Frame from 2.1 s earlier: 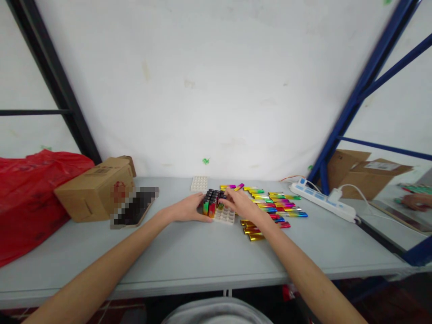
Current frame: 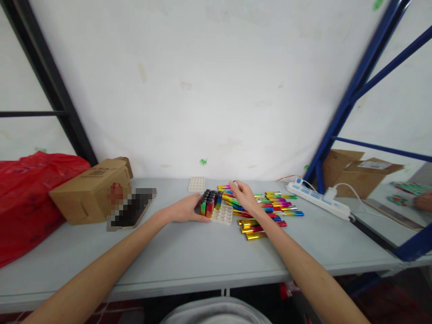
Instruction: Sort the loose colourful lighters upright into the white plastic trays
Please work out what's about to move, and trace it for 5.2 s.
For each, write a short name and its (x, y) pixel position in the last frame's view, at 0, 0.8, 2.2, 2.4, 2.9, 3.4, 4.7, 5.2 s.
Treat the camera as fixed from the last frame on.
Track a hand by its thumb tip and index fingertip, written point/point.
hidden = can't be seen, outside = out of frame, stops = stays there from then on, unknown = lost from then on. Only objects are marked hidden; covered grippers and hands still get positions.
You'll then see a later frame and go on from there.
silver and gold lighter: (235, 187) (229, 191) (218, 204) stops
green and gold lighter: (290, 197) (290, 197) (290, 197) (290, 197) (290, 197) hidden (246, 177) (247, 182)
right hand: (228, 182)/(234, 193) (222, 189)/(225, 195) (216, 203)/(226, 209) (235, 187)/(239, 195) (263, 191)/(269, 191) (259, 188)/(260, 190) (249, 176)/(255, 177) (241, 180)/(243, 177)

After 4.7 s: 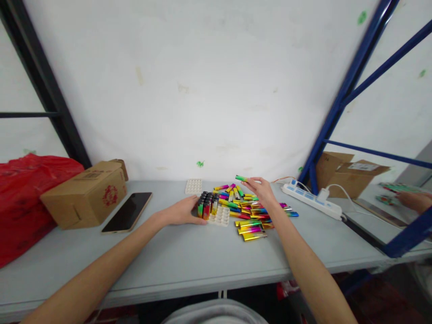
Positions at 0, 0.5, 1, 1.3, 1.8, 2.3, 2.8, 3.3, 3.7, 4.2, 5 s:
green and gold lighter: (243, 179) (244, 184) (239, 187) (236, 189) (228, 193) (216, 208) stops
magenta and gold lighter: hidden hidden hidden hidden (261, 203) (261, 203) (261, 203) (261, 203) (261, 203) (273, 204) (235, 185)
right hand: (246, 178)/(252, 179) (238, 182)/(240, 179) unknown

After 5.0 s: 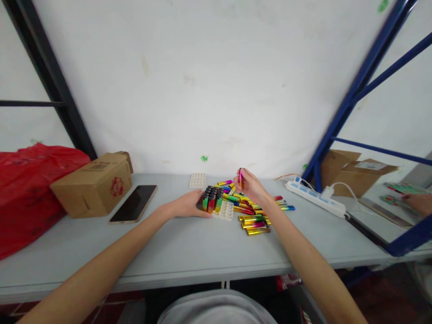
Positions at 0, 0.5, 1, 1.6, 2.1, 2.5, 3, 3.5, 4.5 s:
magenta and gold lighter: (240, 180) (238, 191) (238, 191) (239, 189) (223, 203) (217, 205) stops
gold lighter: hidden hidden hidden hidden hidden hidden (254, 191) (255, 177) (238, 187)
right hand: (240, 169)/(239, 175) (229, 186)/(239, 197) (229, 185)/(235, 196) (230, 185)/(231, 191) (218, 202)/(223, 207) (211, 207)/(224, 210) (257, 190)/(253, 190) (257, 180)/(254, 180) (232, 183)/(243, 196)

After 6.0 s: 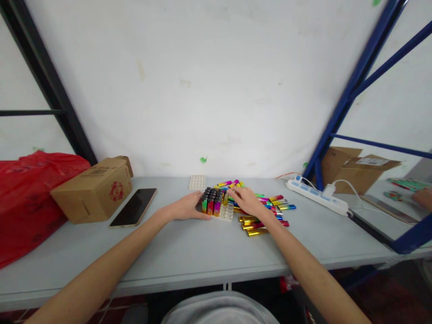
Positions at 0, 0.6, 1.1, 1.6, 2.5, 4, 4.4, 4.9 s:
green and gold lighter: hidden (235, 199) (241, 185) (240, 187) (237, 190) (225, 201) stops
blue and gold lighter: hidden hidden hidden hidden hidden (236, 202) (237, 202) (243, 185)
right hand: (228, 192)/(228, 197) (233, 200)/(234, 198) (241, 177)/(241, 179) unknown

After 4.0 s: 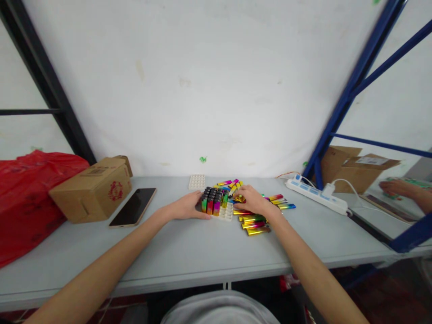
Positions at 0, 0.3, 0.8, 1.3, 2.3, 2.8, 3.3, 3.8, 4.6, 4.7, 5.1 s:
blue and gold lighter: (236, 202) (237, 201) (243, 185) (238, 192) (231, 193) (225, 202) stops
silver and gold lighter: hidden hidden hidden hidden hidden hidden hidden (243, 196) (239, 181) stops
right hand: (234, 205)/(233, 200) (234, 204)/(232, 200) (242, 176)/(241, 178) (227, 185)/(236, 198) (226, 192)/(231, 199) (222, 203)/(231, 207) (238, 195)/(234, 191) (236, 207)/(236, 196) (237, 183)/(237, 181) (237, 180)/(237, 182) (237, 179)/(241, 187)

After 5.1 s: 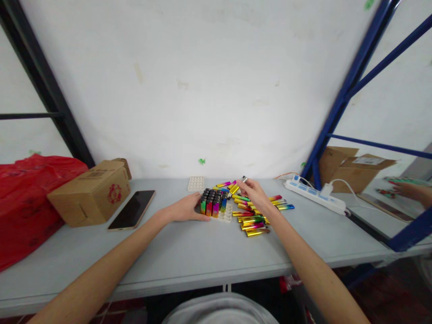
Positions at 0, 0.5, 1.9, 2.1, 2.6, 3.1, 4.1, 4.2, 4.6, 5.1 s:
silver and gold lighter: (240, 184) (237, 186) (237, 187) (235, 196) (225, 206) stops
green and gold lighter: hidden hidden hidden hidden (251, 190) (250, 188) (247, 185) stops
right hand: (236, 180)/(240, 189) (235, 182)/(238, 191) (233, 185)/(236, 192) (230, 188)/(234, 196) (228, 201)/(226, 199) (230, 190)/(231, 193) (245, 183)/(249, 174) (242, 182)/(245, 178) (238, 179)/(240, 185) (239, 184)/(244, 193)

